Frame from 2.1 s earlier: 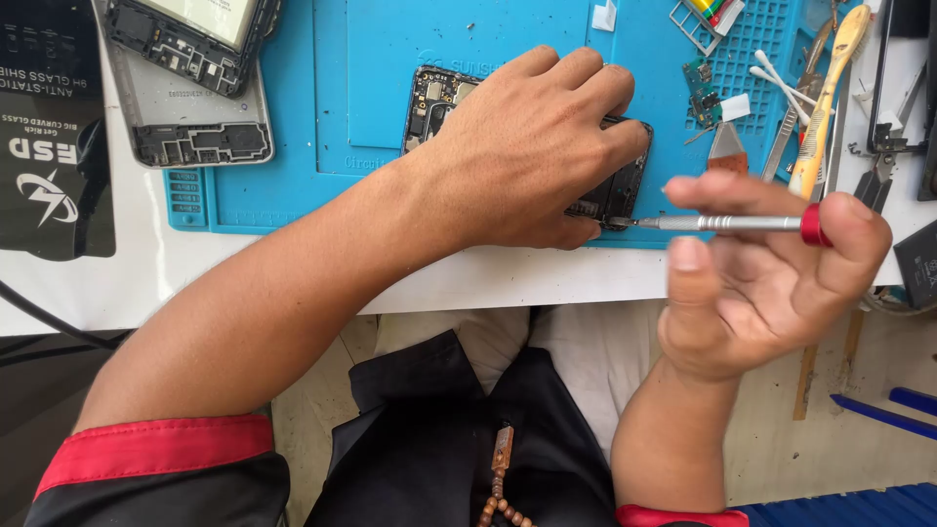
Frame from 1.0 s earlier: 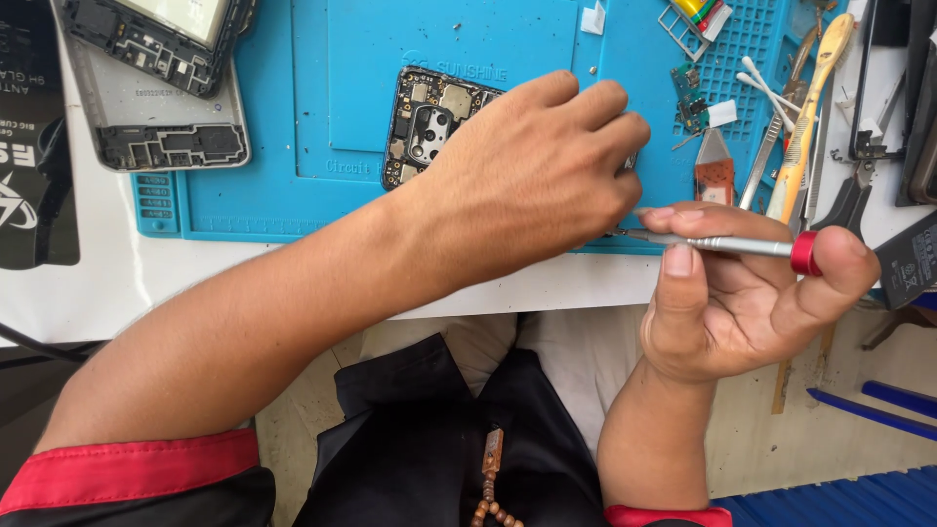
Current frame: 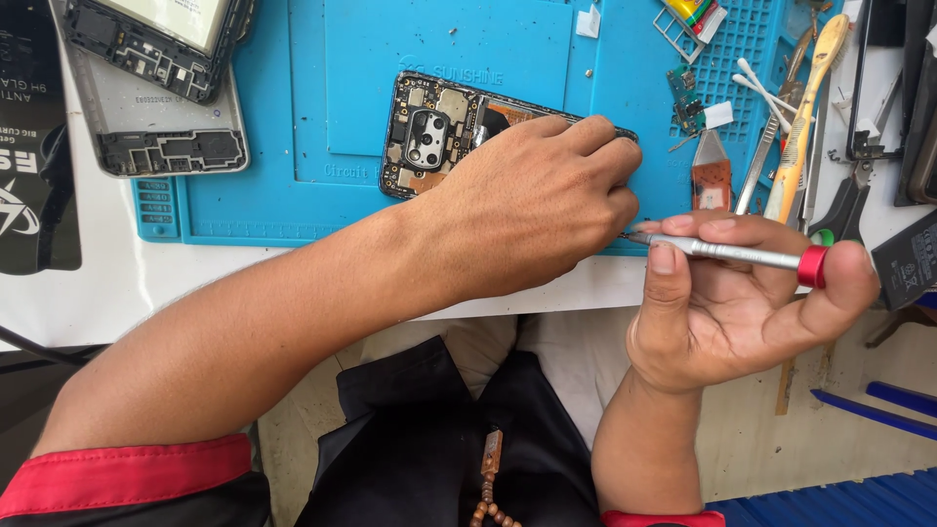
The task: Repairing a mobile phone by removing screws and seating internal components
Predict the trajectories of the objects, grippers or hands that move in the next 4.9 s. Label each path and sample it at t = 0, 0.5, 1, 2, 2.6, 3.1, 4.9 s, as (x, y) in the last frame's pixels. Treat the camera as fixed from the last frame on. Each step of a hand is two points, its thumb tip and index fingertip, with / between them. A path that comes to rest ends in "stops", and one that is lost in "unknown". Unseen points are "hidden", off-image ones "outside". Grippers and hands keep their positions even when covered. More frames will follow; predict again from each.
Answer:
silver screwdriver with red cap: (723, 252) (735, 263) (746, 260) (721, 270) (713, 271) (720, 265) (733, 250)
left hand: (589, 199)/(575, 227) (591, 202)/(569, 226) (614, 201)/(589, 226) (569, 226)/(582, 210) (570, 230)/(583, 217) (583, 221)/(582, 216) unknown
right hand: (678, 243)/(853, 249) (697, 258)/(881, 283) (712, 258)/(882, 281) (694, 268)/(862, 294) (665, 265)/(836, 290) (679, 260)/(845, 271) (711, 253)/(875, 261)

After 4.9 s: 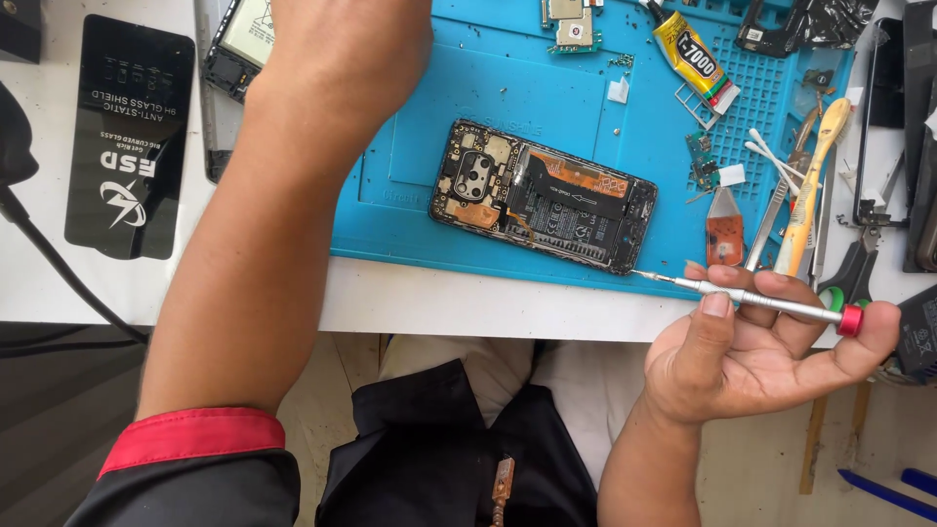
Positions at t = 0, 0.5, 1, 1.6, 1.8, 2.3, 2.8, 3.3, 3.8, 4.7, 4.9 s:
silver screwdriver with red cap: (747, 296) (743, 298) (754, 298) (737, 273) (721, 269) (736, 262) (751, 243) (748, 234) (752, 180) stops
opened black smartphone with exposed internals: (543, 198) (543, 198) (543, 198) (562, 206) (561, 206) (563, 205) (562, 203) (559, 205) (548, 203) (537, 203) (538, 202)
small black phone speaker cover: (634, 227) (634, 227) (634, 227) (634, 227) (634, 227) (634, 227) (634, 227) (634, 227) (634, 227) (649, 204) (649, 202)
right hand: (726, 297)/(878, 314) (726, 300)/(876, 315) (744, 300)/(908, 329) (729, 291)/(750, 249) (718, 290)/(736, 249) (739, 268)/(738, 240) (753, 256)/(749, 225) (733, 257)/(731, 243) (678, 255)/(685, 236) (649, 208)/(667, 164) (645, 204)/(660, 176)

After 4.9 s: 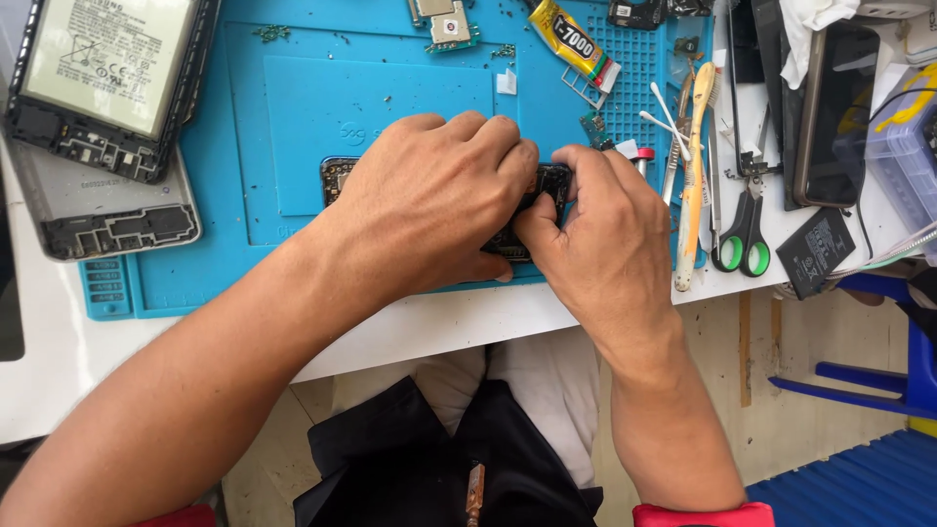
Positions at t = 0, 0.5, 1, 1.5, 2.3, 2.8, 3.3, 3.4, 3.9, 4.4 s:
right hand: (548, 198)/(556, 168) (546, 195)/(548, 170) (551, 199)/(556, 165) (546, 190)/(572, 205) (541, 185)/(560, 197) (544, 212)/(528, 151) (538, 215)/(521, 191) (520, 208)/(527, 188) (531, 204)/(555, 197) (529, 193)/(547, 196)

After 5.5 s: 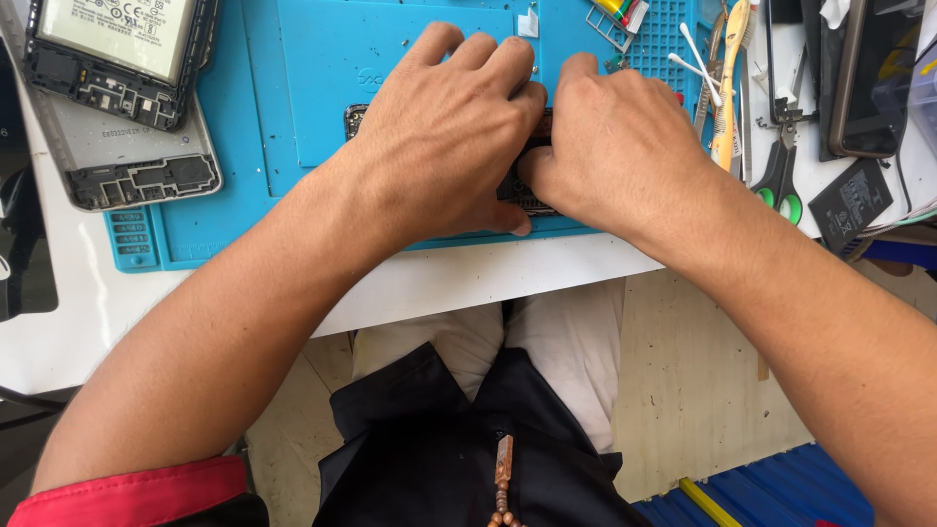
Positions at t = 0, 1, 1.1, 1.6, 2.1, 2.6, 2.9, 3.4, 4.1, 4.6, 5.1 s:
left hand: (520, 225)/(508, 117) (521, 233)/(497, 137) (522, 233)/(499, 136) (519, 237)/(508, 134) (523, 235)/(508, 132) (518, 237)/(500, 133) stops
right hand: (548, 153)/(588, 111) (540, 146)/(576, 100) (540, 146)/(574, 102) (538, 157)/(565, 105) (554, 181)/(571, 119) (525, 184)/(578, 98) (529, 178)/(573, 108) (529, 177)/(571, 112) (523, 176)/(555, 125) stops

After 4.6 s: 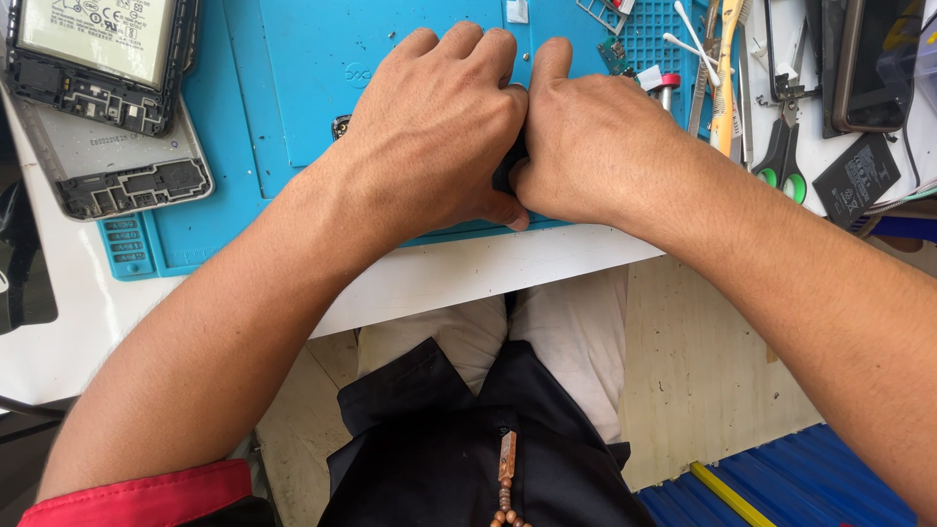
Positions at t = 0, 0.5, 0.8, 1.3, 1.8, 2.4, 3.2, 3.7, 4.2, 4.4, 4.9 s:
left hand: (516, 231)/(488, 128) (512, 225)/(490, 128) (512, 228)/(487, 127) (514, 228)/(487, 129) (522, 225)/(499, 123) (526, 226)/(493, 124) (523, 229)/(498, 114) (512, 226)/(509, 115) (511, 229)/(497, 120) (512, 228)/(501, 113) (513, 227)/(494, 123)
right hand: (520, 169)/(551, 115) (520, 170)/(548, 116) (521, 165)/(548, 114) (521, 162)/(548, 114) (570, 173)/(557, 100) (568, 216)/(579, 107) (588, 225)/(573, 117) (559, 155)/(589, 96) (553, 135)/(572, 87) (553, 130)/(573, 84) (541, 130)/(566, 88)

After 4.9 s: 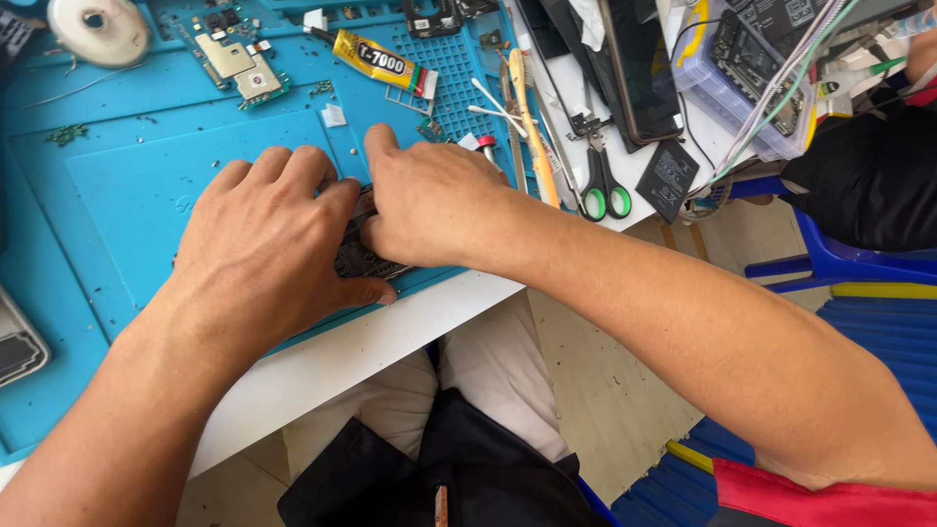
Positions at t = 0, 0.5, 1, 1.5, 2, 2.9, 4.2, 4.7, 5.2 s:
opened black smartphone with exposed internals: (300, 259) (300, 263) (305, 258) (306, 262) (315, 260) stops
small black phone speaker cover: hidden hidden hidden hidden (404, 227) (401, 215) (426, 215) stops
right hand: (377, 218)/(393, 176) (372, 222)/(383, 179) (367, 237)/(379, 185) (377, 232)/(387, 182) (396, 200)/(388, 189) (412, 234)/(393, 184) (433, 214)/(399, 178) (436, 212)/(405, 181) (412, 217)/(407, 183)

